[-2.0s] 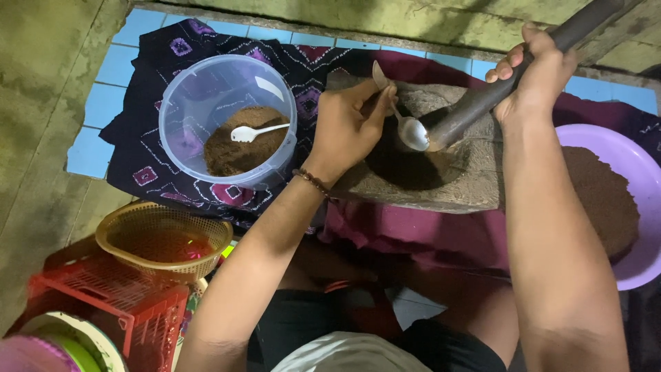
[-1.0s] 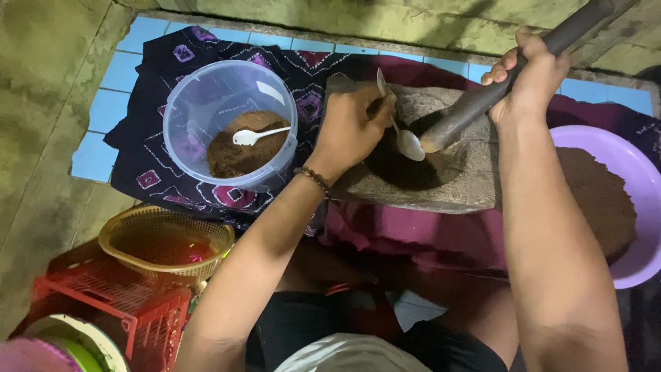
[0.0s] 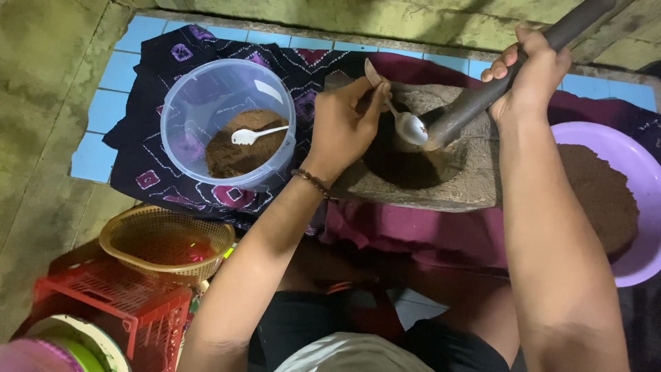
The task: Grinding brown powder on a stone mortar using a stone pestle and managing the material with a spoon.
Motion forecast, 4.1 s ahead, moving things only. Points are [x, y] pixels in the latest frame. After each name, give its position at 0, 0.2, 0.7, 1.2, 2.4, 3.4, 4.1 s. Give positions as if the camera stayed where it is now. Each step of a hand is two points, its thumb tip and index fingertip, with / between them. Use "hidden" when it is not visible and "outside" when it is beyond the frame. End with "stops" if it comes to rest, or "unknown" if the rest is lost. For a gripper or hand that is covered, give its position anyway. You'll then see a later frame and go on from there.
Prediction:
long dark stone pestle: [516, 72] [517, 72] [517, 72] [517, 71] [452, 197] [431, 199] [442, 197]
metal spoon: [396, 111] [395, 112] [395, 115] [390, 120] [380, 119] stops
left hand: [387, 87]/[382, 108] [387, 92]/[390, 96] [388, 94]/[380, 115] [387, 98]/[388, 105] [368, 112]/[374, 93] [377, 104]/[373, 97] [377, 104]/[377, 95]
right hand: [519, 33]/[530, 43] [519, 32]/[532, 43] [518, 32]/[532, 40] [519, 33]/[527, 36] [550, 232]/[477, 212] [489, 235]/[455, 227] [501, 259]/[463, 242]

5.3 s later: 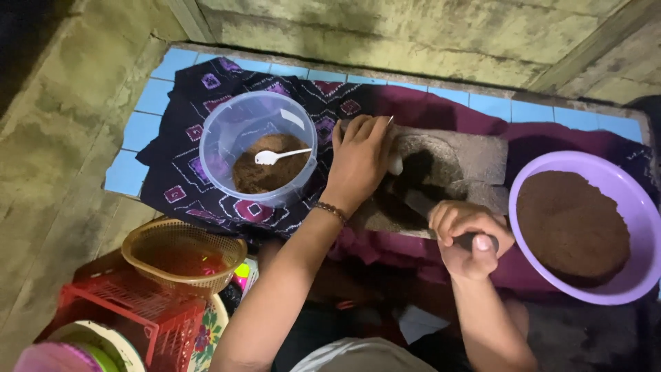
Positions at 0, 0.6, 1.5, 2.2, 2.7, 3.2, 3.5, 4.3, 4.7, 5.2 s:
long dark stone pestle: [437, 215] [444, 221] [451, 204] [457, 219] [456, 211] [454, 206] [468, 198] [458, 202] [455, 206] [448, 214]
metal spoon: [393, 150] [393, 150] [386, 144] [380, 159] stops
left hand: [387, 138]/[388, 126] [390, 131]/[385, 128] [382, 126]/[378, 123] [376, 126]/[379, 125] [372, 126]/[374, 116] [376, 128]/[372, 116] [376, 127]/[373, 108] [378, 125]/[377, 125] [378, 124]/[374, 118] [377, 127]/[373, 116]
right hand: [472, 236]/[448, 236] [488, 246]/[460, 242] [500, 216]/[471, 221] [515, 236]/[486, 238] [516, 229]/[485, 227] [507, 224]/[477, 223] [533, 220]/[499, 216] [510, 205]/[482, 213] [508, 214]/[475, 217] [503, 228]/[469, 229]

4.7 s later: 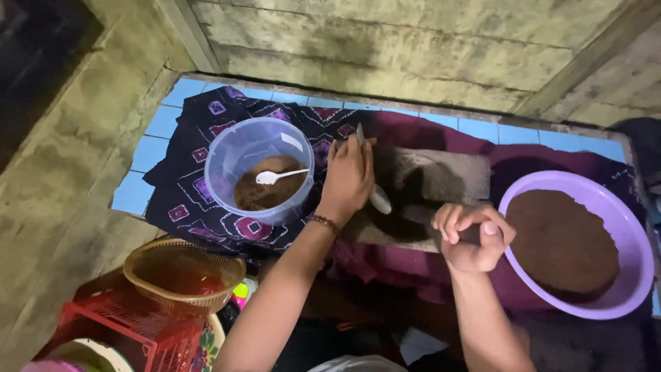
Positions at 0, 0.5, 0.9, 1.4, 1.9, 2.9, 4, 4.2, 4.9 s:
long dark stone pestle: [439, 220] [431, 228] [450, 239] [444, 240] [448, 237] [454, 219] [442, 213] [440, 216] [425, 215]
right hand: [487, 227]/[458, 231] [480, 239]/[451, 241] [520, 253]/[482, 257] [502, 257]/[468, 260] [507, 251]/[476, 254] [510, 219]/[483, 230] [507, 204]/[476, 218] [504, 205]/[475, 220] [485, 223]/[453, 226]

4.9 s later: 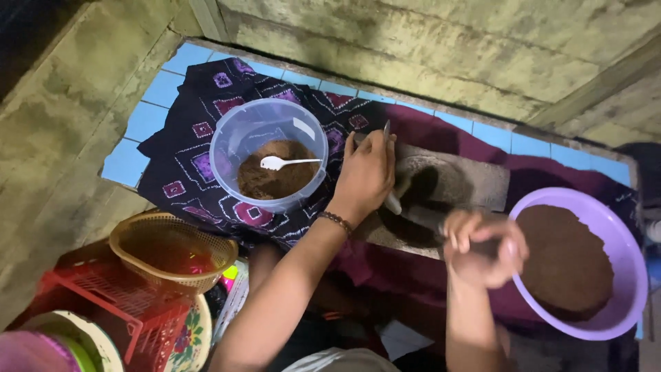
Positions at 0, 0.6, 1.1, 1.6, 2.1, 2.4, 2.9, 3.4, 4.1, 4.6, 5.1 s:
long dark stone pestle: [447, 226] [447, 232] [453, 210] [473, 197] [474, 175] [485, 194] [516, 237] [560, 267] [558, 198] [501, 145] [497, 143]
metal spoon: [390, 178] [389, 172] [388, 178] [389, 176] [393, 165] [394, 164] [395, 165] [396, 167] [395, 165] [397, 166] [400, 167]
left hand: [392, 147]/[386, 147] [390, 144]/[389, 147] [389, 143]/[393, 139] [391, 145]/[393, 144] [399, 135]/[395, 130] [401, 135]/[396, 134] [401, 136]/[398, 136] [402, 139]/[398, 139] [401, 138]/[401, 128] [405, 135]/[403, 138] [407, 142]/[408, 129]
right hand: [511, 242]/[476, 241] [502, 250]/[470, 251] [512, 213]/[481, 217] [533, 170]/[502, 187] [449, 172]/[469, 160] [461, 191]/[471, 185] [492, 226]/[507, 230] [541, 244]/[553, 257] [580, 159]/[582, 179] [524, 107]/[532, 115] [523, 104]/[531, 110]

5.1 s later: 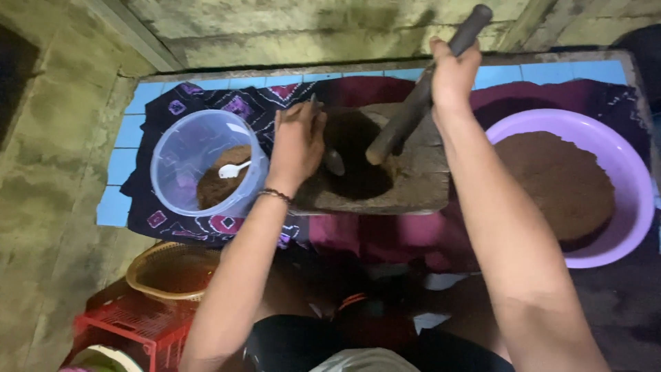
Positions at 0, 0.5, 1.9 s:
long dark stone pestle: [427, 88] [423, 95] [396, 74]
metal spoon: [325, 143] [330, 139] [348, 119]
left hand: [321, 117]/[322, 103] [324, 118]/[326, 123] [340, 130]/[340, 134]
right hand: [436, 38]/[450, 40] [426, 43]/[441, 47] [379, 41]/[393, 38]

